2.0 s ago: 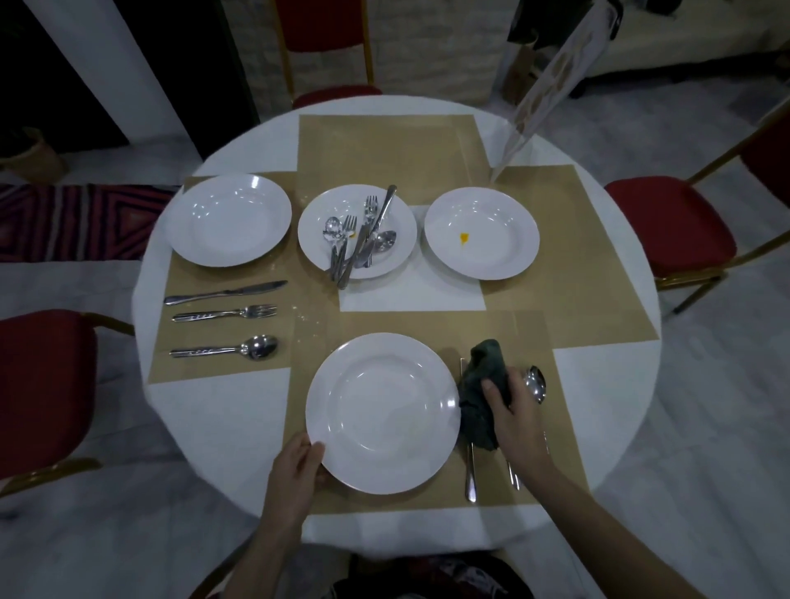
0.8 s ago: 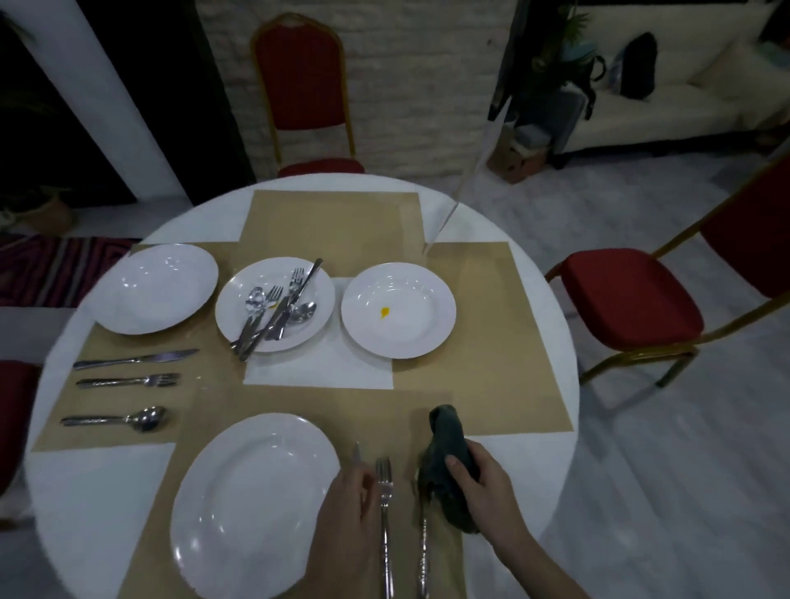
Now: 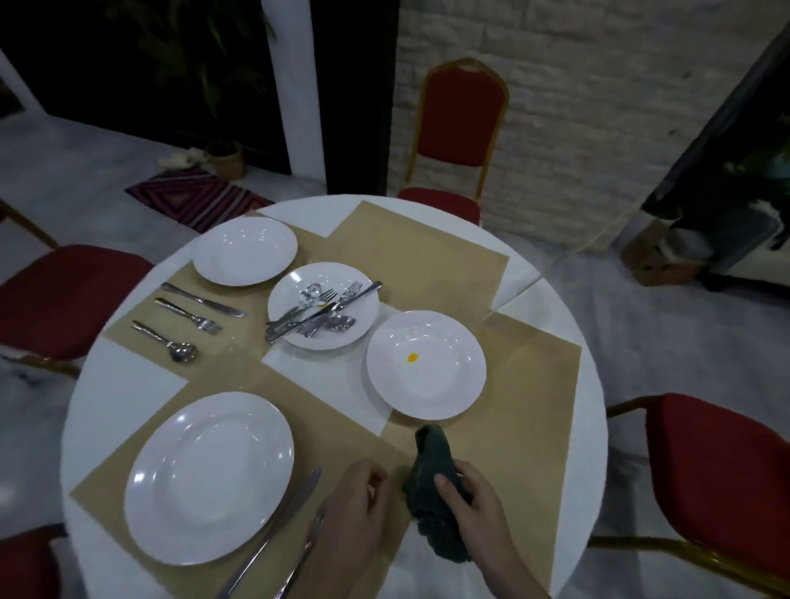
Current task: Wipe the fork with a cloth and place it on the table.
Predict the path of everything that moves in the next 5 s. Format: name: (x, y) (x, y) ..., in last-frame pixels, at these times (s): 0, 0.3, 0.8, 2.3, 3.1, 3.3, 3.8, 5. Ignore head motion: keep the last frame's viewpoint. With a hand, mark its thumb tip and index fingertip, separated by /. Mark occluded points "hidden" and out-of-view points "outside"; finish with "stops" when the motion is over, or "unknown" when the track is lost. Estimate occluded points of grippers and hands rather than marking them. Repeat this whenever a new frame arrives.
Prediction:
dark green cloth: (436, 493) (462, 438) (461, 394) (392, 346) (433, 367) (464, 394) (507, 378) (543, 422)
silver fork: (307, 305) (307, 305) (307, 305) (311, 309) (422, 383) (454, 389) (542, 405) hidden
left hand: (390, 479)/(390, 483) (408, 432)/(412, 437) (432, 426)/(444, 424) (289, 328)/(295, 322) (427, 390)/(434, 391) (474, 417)/(464, 397) (555, 419)/(573, 425) (559, 446)/(565, 434)
right hand: (438, 473)/(434, 467) (463, 427)/(455, 419) (459, 385)/(451, 373) (393, 340)/(384, 336) (434, 360)/(425, 352) (466, 374)/(454, 391) (496, 372)/(491, 381) (538, 424)/(535, 432)

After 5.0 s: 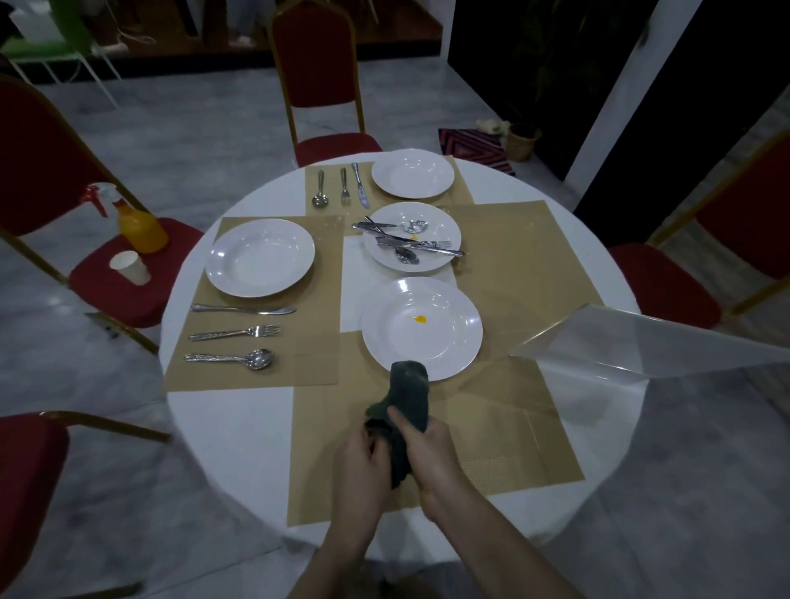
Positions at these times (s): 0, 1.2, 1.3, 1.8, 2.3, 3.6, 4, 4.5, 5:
dark green cloth: (401, 414) (430, 417) (436, 417) (426, 405) (431, 421) (432, 459) (422, 443) (449, 458) (563, 489)
silver fork: hidden hidden hidden hidden hidden (400, 414) (391, 402) (402, 388) (491, 431)
left hand: (379, 430)/(393, 429) (413, 425)/(421, 435) (416, 429)/(422, 443) (412, 418)/(428, 419) (421, 445)/(435, 462) (403, 399)/(406, 418) (393, 398)/(401, 414) (407, 384)/(414, 399) (498, 417)/(498, 428)
right hand: (393, 407)/(388, 412) (414, 406)/(409, 415) (420, 400)/(414, 411) (411, 393)/(406, 402) (413, 409)/(411, 423) (415, 442)/(411, 446) (407, 427)/(403, 426) (436, 447)/(435, 449) (558, 461)/(563, 460)

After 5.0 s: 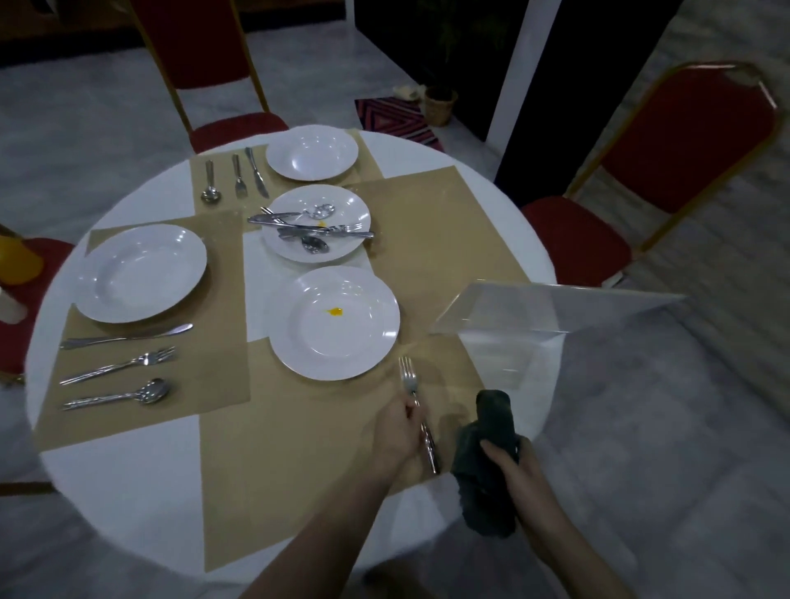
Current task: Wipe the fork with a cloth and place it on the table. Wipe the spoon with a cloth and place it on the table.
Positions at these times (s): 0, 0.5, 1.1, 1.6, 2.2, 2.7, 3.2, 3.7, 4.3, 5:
dark green cloth: (486, 463) (476, 459) (386, 412) (318, 322) (296, 280) (305, 283) (318, 305) (339, 373) (349, 385) (318, 384)
silver fork: (420, 415) (425, 415) (424, 404) (423, 395) stops
silver spoon: (300, 214) (300, 214) (300, 214) (300, 214) (296, 212) (296, 211) (302, 284) (312, 332) (329, 410) (322, 399)
left hand: (420, 402)/(422, 412) (422, 406)/(420, 419) (329, 386)/(330, 402) (262, 292)/(260, 302) (273, 215)/(281, 210) (271, 223)/(280, 216) (286, 314)/(289, 324) (316, 391)/(329, 395) (319, 421)/(325, 436) (290, 410)/(302, 422)
right hand: (478, 437)/(486, 432) (473, 438)/(469, 428) (386, 386)/(380, 382) (322, 294)/(322, 301) (306, 261)/(305, 264) (316, 263)/(314, 266) (328, 288)/(323, 290) (335, 366)/(330, 368) (341, 373)/(341, 377) (312, 377)/(308, 381)

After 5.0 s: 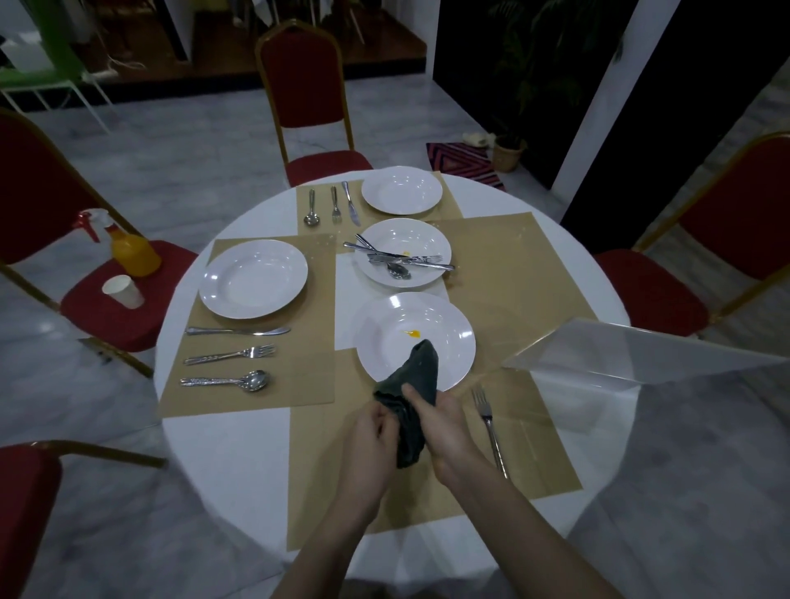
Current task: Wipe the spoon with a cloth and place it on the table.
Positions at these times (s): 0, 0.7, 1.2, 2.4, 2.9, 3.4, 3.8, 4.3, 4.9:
dark green cloth: (410, 395) (428, 383) (422, 392) (429, 372) (418, 364) (429, 386) (416, 406) (401, 438) (407, 444)
silver spoon: (417, 408) (411, 398) (406, 383) (405, 397) (415, 405) (424, 414) (418, 446) (387, 412) (390, 417)
left hand: (392, 412)/(401, 425) (403, 410)/(406, 431) (396, 399)/(400, 420) (398, 404)/(402, 424) (393, 386)/(396, 408) (376, 379)/(385, 388) (393, 383)/(389, 385) (378, 389)/(386, 408) (388, 400)/(393, 424)
right hand: (406, 387)/(401, 391) (431, 360)/(429, 369) (416, 377)/(405, 382) (423, 362)/(416, 359) (406, 359)/(398, 362) (422, 368)/(414, 371) (401, 394)/(398, 396) (385, 422)/(383, 416) (388, 424)/(383, 425)

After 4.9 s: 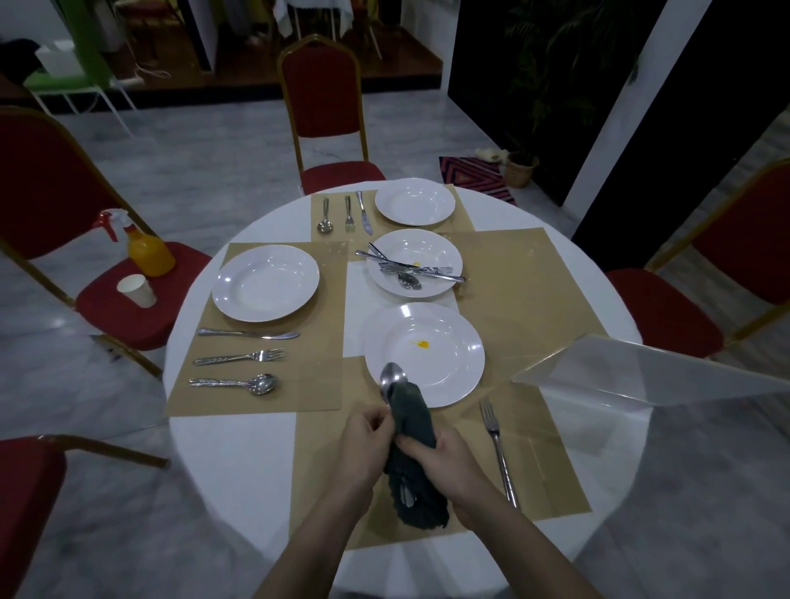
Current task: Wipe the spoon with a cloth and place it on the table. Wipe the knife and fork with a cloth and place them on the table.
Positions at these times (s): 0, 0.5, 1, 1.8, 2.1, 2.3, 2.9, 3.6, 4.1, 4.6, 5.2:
dark green cloth: (413, 455) (412, 453) (388, 448) (422, 445) (423, 416) (427, 412) (439, 420) (590, 500) (580, 490) (444, 378) (456, 322)
silver spoon: (397, 426) (392, 432) (382, 392) (354, 399) (392, 454) (393, 452) (403, 449) (521, 447) (532, 449) (536, 444) (536, 444)
left hand: (396, 409)/(400, 434) (390, 413)/(389, 431) (378, 379)/(376, 391) (351, 383)/(358, 397) (399, 416)/(410, 424) (404, 415)/(408, 433) (417, 430)/(416, 448) (526, 434)/(530, 449) (526, 426)/(520, 451) (391, 353)/(387, 366) (428, 273)/(429, 276)
right hand: (395, 433)/(390, 434) (395, 439)/(392, 439) (374, 434)/(370, 430) (407, 428)/(407, 424) (413, 395)/(411, 398) (416, 393)/(415, 394) (429, 403)/(426, 397) (587, 484)/(590, 479) (579, 478)/(574, 471) (439, 363)/(439, 364) (457, 307)/(459, 312)

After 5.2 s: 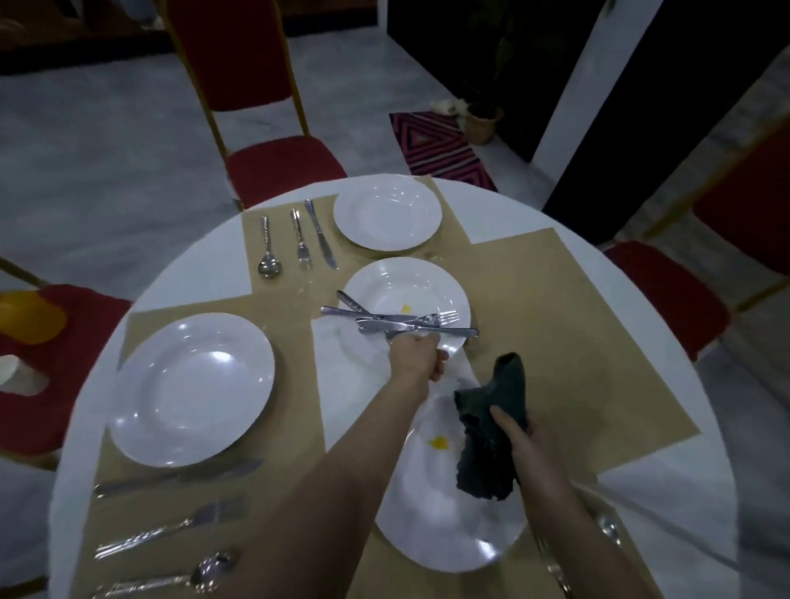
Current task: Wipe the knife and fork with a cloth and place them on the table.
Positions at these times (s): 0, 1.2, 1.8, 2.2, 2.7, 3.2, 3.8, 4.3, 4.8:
dark green cloth: (490, 426) (504, 545) (524, 576) outside outside outside outside outside outside
silver table knife: (420, 329) (466, 531) outside outside outside outside outside outside hidden
left hand: (432, 340)/(437, 349) (469, 555)/(476, 590) outside outside outside outside outside outside outside
right hand: (489, 407)/(488, 402) (505, 516)/(482, 515) (521, 555)/(512, 554) (513, 578)/(506, 577) outside outside/(530, 596) outside outside outside

